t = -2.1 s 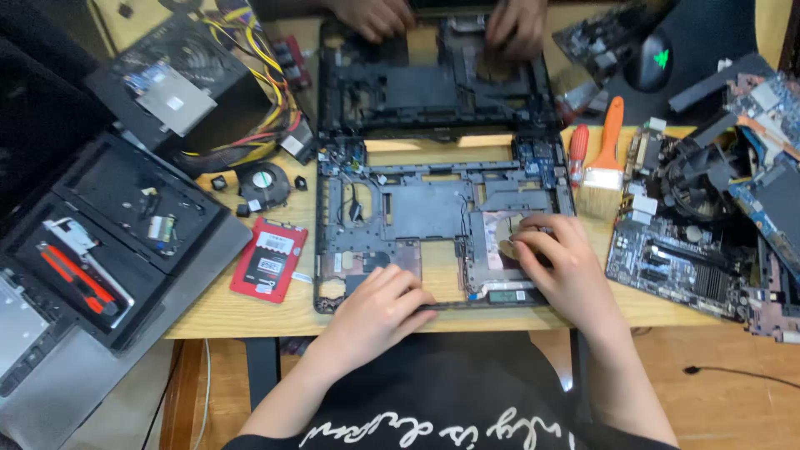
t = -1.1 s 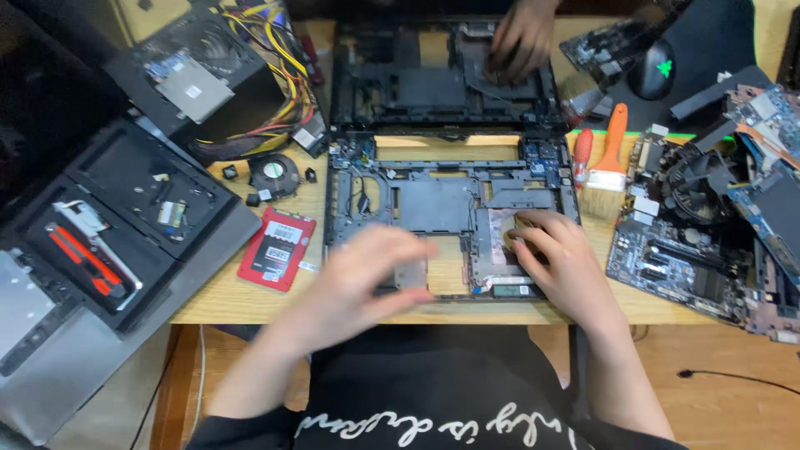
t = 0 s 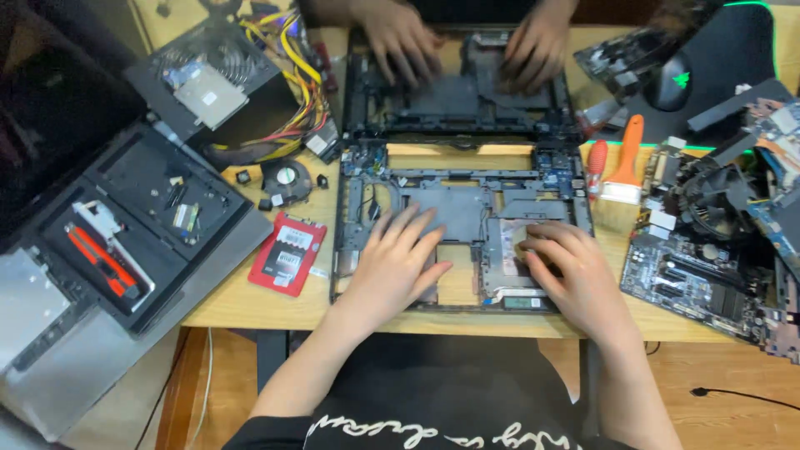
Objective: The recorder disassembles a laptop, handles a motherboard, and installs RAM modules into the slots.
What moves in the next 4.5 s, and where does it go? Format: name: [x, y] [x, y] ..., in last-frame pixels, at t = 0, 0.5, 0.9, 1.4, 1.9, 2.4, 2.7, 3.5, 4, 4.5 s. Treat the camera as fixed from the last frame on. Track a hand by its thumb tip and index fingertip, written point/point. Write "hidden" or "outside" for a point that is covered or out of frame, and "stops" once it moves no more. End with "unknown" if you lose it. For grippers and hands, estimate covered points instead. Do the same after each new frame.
blue laptop motherboard with copper heat pipe: [781, 194] [781, 194] [781, 194] [781, 194] outside outside outside [484, 243] [454, 224] [448, 225]
left hand: [447, 266]/[440, 229] [445, 272]/[441, 241] [438, 263]/[435, 232] [435, 265]/[439, 230] [435, 265]/[441, 231] [435, 263]/[442, 235] [436, 265]/[441, 237] [375, 216]/[410, 213] [363, 217]/[381, 198] [358, 213]/[376, 193]
right hand: [528, 260]/[527, 246] [484, 288]/[477, 261] [725, 293]/[726, 257] [788, 284]/outside [775, 228]/outside outside outside [524, 304]/[510, 279] [473, 300]/[476, 254] [495, 299]/[512, 230]

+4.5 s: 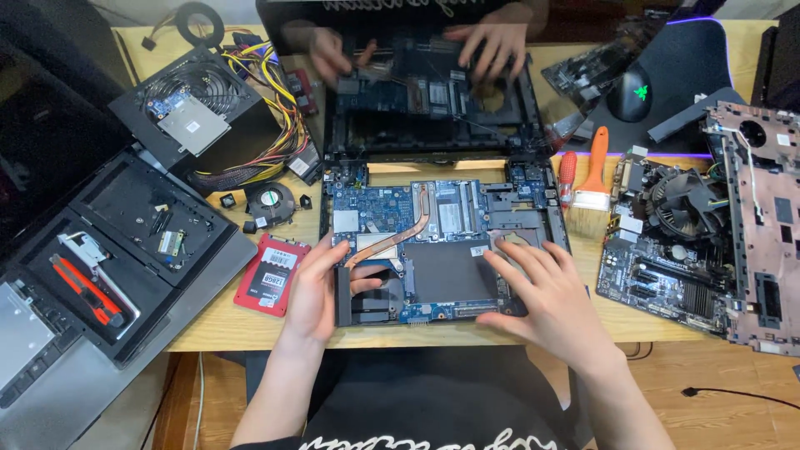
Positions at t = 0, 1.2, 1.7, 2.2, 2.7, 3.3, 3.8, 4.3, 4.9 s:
blue laptop motherboard with copper heat pipe: [428, 250] [427, 250] [424, 249] [426, 250] [435, 272] [426, 226] [462, 189] [419, 257] [442, 243]
left hand: [341, 243]/[358, 221] [341, 242]/[362, 226] [336, 242]/[355, 220] [338, 243]/[356, 223] [317, 236]/[350, 231] [298, 248]/[325, 239] [349, 270]/[375, 242] [383, 342]/[395, 283] [410, 369]/[422, 295]
right hand: [480, 319]/[491, 251] [478, 324]/[483, 258] [477, 318]/[480, 254] [477, 320]/[482, 259] [503, 346]/[498, 272] [564, 314]/[598, 283] [463, 324]/[464, 288] [529, 350]/[520, 328] [568, 264]/[549, 258]

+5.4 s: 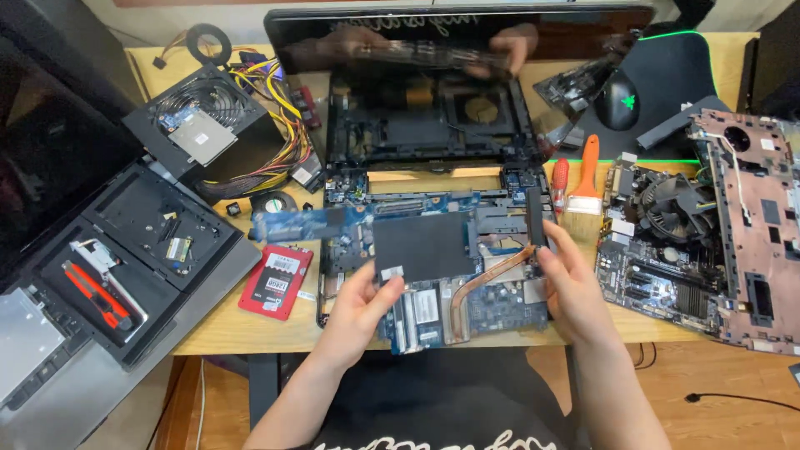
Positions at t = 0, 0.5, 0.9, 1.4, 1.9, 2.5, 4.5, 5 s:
blue laptop motherboard with copper heat pipe: [438, 262] [463, 259] [463, 261] [568, 227] [582, 232] [588, 226] hidden hidden
left hand: [399, 283]/[409, 261] [386, 269]/[409, 252] [383, 275]/[400, 263] [338, 259]/[342, 243] [369, 223]/[386, 198] [352, 241]/[368, 226] [368, 213]/[366, 206] [375, 211]/[392, 204]
right hand: [539, 250]/[532, 223] [567, 244]/[565, 216] [575, 241]/[570, 222] [676, 232]/[661, 209] [689, 241]/[676, 213] [699, 243]/[680, 221] unknown

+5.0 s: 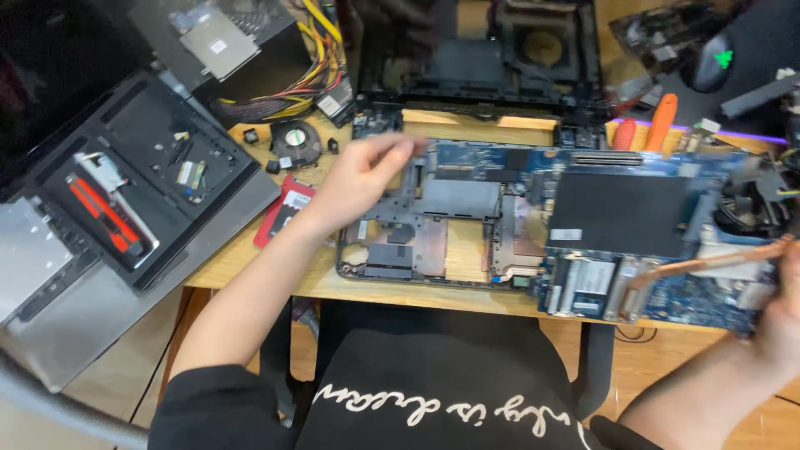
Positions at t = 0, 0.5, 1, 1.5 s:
blue laptop motherboard with copper heat pipe: hidden [541, 239] [474, 227] [451, 218]
left hand: [406, 147]/[424, 142] [343, 173]/[377, 169] [398, 225]/[398, 228] [409, 214]/[390, 246]

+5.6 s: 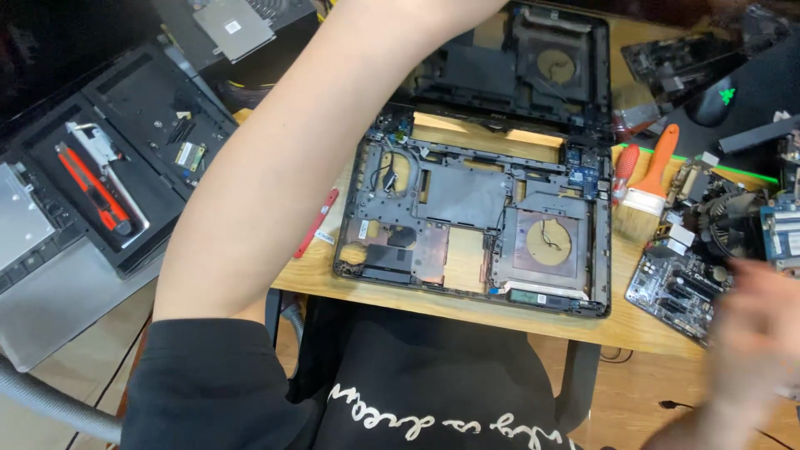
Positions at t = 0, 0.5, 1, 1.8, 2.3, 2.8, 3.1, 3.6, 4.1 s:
blue laptop motherboard with copper heat pipe: [782, 231] [782, 231] [782, 231] [782, 231] outside [777, 256] [513, 241] [452, 226] [455, 217]
right hand: [658, 302]/[666, 277] [496, 314]/[516, 253] [496, 314]/[518, 258] [795, 287]/outside outside [720, 298]/[699, 265] [537, 296]/[518, 264] [464, 308]/[446, 270] [646, 186]/[654, 189]

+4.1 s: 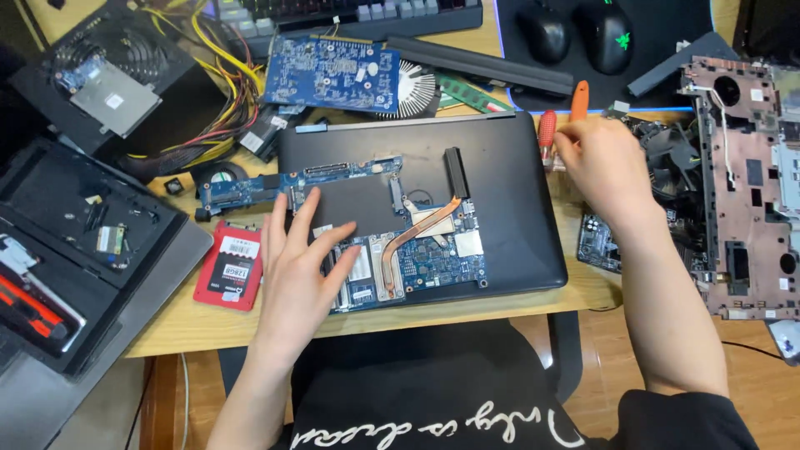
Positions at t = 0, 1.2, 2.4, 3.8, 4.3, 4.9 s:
blue laptop motherboard with copper heat pipe: [372, 225] [390, 230] [402, 227] [404, 225] [410, 220] [412, 216]
red-handled screwdriver: [546, 139] [499, 136] [452, 306] [448, 308] stops
left hand: [357, 252]/[350, 230] [393, 234]/[383, 205] [421, 286]/[392, 220] [417, 287]/[399, 227] [414, 284]/[401, 226] [409, 281]/[400, 225]
right hand: [554, 140]/[563, 140] [504, 124]/[513, 97] [423, 289]/[431, 271] [421, 278]/[427, 266] stops

